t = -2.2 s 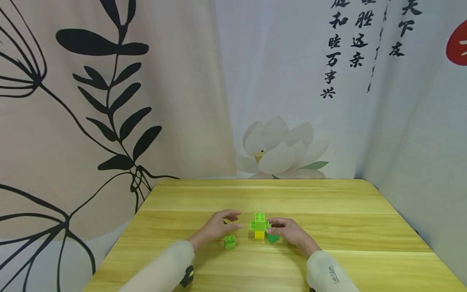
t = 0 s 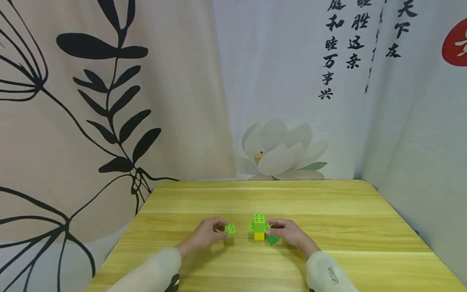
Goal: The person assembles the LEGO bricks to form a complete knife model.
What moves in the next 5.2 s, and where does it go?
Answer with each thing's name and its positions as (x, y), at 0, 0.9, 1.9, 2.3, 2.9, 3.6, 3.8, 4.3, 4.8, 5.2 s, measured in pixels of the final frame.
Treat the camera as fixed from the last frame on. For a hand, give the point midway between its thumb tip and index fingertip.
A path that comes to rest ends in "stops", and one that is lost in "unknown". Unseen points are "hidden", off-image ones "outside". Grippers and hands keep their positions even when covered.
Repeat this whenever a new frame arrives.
lime green square LEGO brick: (230, 230) (249, 209) (259, 214) stops
left hand: (225, 231) (244, 209) (254, 214) stops
right hand: (262, 227) (263, 226) (262, 227) (262, 227) (263, 225) (264, 215) (260, 212) stops

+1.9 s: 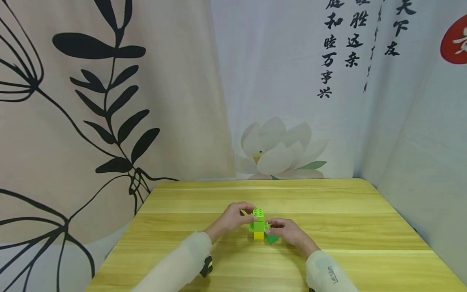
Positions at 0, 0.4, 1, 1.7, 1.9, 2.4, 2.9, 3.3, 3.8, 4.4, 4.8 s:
right hand: (261, 226) (261, 226) (263, 224) (263, 215) (259, 212) stops

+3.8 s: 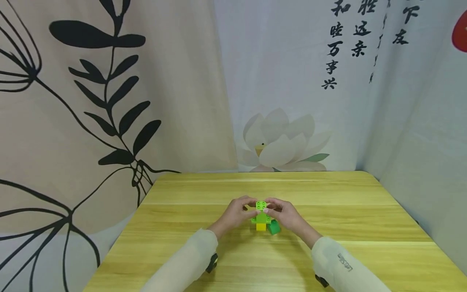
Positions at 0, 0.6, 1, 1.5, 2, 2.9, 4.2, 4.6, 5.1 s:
dark green sloped LEGO brick: (274, 227) (274, 227) (274, 227) (274, 227) (274, 227) (275, 226) (281, 225) (287, 220) (287, 213)
right hand: (260, 205) (260, 204) (260, 204) (260, 204) (275, 202) (273, 224) (277, 226) (285, 220) (284, 212)

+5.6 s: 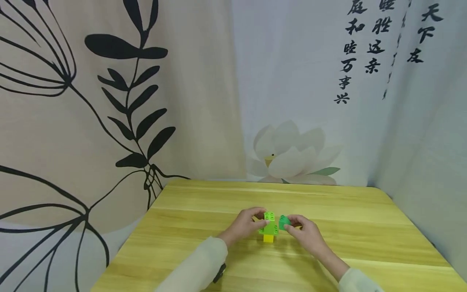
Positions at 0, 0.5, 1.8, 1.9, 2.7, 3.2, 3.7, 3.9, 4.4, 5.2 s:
dark green sloped LEGO brick: (285, 223) (279, 210) (270, 210) stops
right hand: (280, 221) (276, 209) (266, 209) stops

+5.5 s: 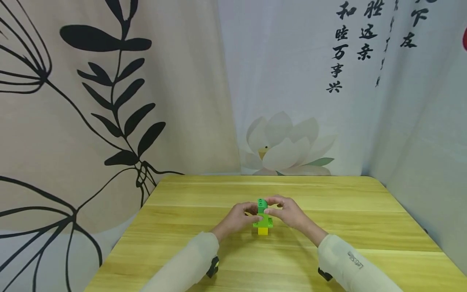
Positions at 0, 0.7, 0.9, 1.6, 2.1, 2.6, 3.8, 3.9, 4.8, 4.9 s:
left hand: (259, 213) (257, 206) (257, 205) (258, 207) (258, 207) (258, 207) (256, 210) (254, 211) (253, 221) (253, 221)

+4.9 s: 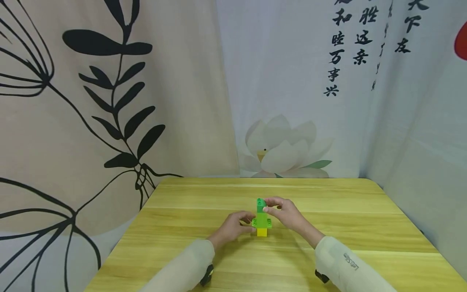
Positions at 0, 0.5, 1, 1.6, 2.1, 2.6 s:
right hand: (258, 205) (261, 202) (264, 202) (264, 206) (263, 208) (263, 214)

